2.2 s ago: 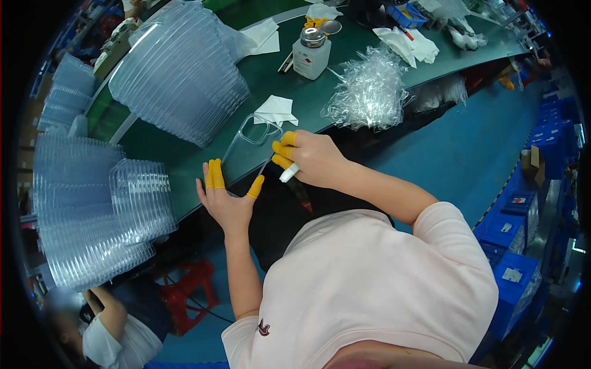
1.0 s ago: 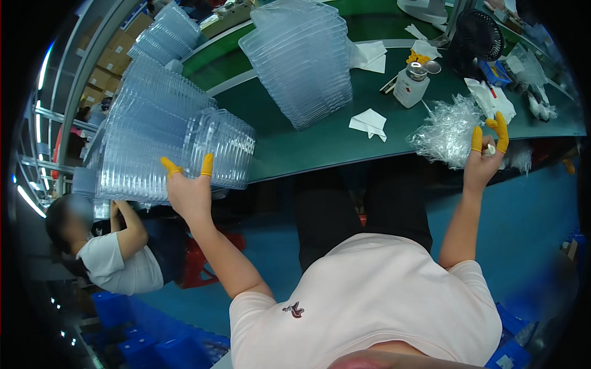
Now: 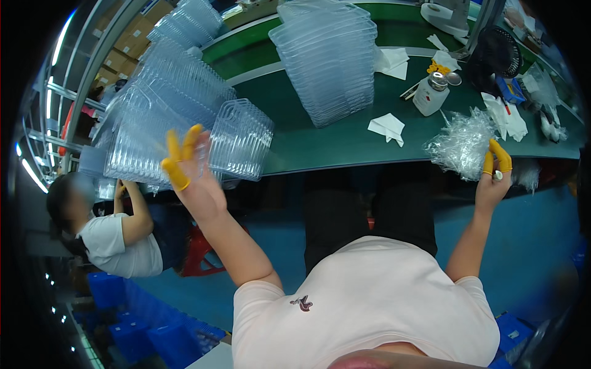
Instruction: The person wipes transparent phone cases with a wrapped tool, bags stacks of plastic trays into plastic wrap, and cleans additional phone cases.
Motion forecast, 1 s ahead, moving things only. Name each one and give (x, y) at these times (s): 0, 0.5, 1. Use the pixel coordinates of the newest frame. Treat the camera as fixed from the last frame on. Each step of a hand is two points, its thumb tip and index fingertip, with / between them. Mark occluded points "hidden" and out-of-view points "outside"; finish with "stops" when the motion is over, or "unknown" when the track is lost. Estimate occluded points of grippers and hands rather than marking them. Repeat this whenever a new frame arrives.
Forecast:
transparent phone case: (183, 155) (270, 133) (183, 159)
left hand: (180, 156)/(188, 131) (224, 145)/(307, 113) (214, 166)/(217, 127)

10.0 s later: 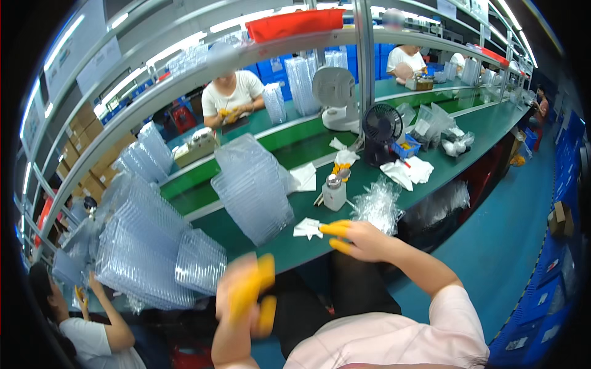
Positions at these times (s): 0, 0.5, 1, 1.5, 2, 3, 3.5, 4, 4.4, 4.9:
transparent phone case: hidden (250, 159) (293, 258) (308, 271) (313, 269) (308, 266) (300, 267) (258, 248) (287, 248) (279, 260)
white wrapped tool: (332, 228) (323, 219) (344, 215) (327, 243) (327, 245) (307, 263) (319, 272) (416, 203) (420, 181) (318, 227)
clear protective film: hidden hidden hidden hidden hidden hidden (304, 267) (392, 235) hidden hidden
left hand: (263, 276)/(257, 263) (253, 178)/(236, 150) (261, 259)/(286, 234) (281, 271)/(294, 246) (290, 274)/(295, 246) (291, 268)/(301, 247) (280, 265)/(285, 244) (266, 262)/(247, 232) (291, 270)/(268, 244) (286, 282)/(260, 262)
right hand: (343, 245)/(334, 234) (333, 222)/(335, 218) (348, 208)/(318, 208) (314, 243)/(311, 238) (312, 247)/(314, 239) (296, 255)/(294, 243) (304, 277)/(307, 272) (398, 192)/(404, 194) (414, 171)/(398, 166) (324, 210)/(301, 222)

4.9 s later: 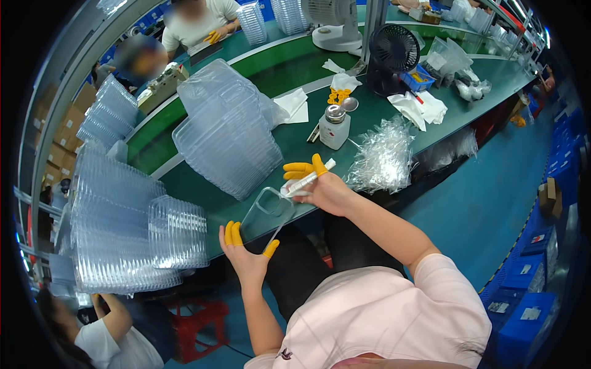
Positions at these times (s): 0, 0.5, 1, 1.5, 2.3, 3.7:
transparent phone case: (265, 220) (282, 209) (284, 209) (283, 208) (283, 208) (159, 229)
white wrapped tool: (310, 177) (329, 172) (327, 172) (328, 171) (311, 227) (425, 143)
folded white tissue: (293, 188) (325, 156) stops
left hand: (276, 245)/(242, 226) (284, 235)/(253, 213) (288, 235)/(254, 213) (286, 234)/(253, 212) (288, 231)/(256, 212) (172, 237)/(134, 245)
right hand: (318, 155)/(288, 171) (319, 173)/(315, 172) (316, 175)/(315, 172) (316, 175)/(315, 170) (309, 218)/(311, 215) (409, 148)/(426, 123)

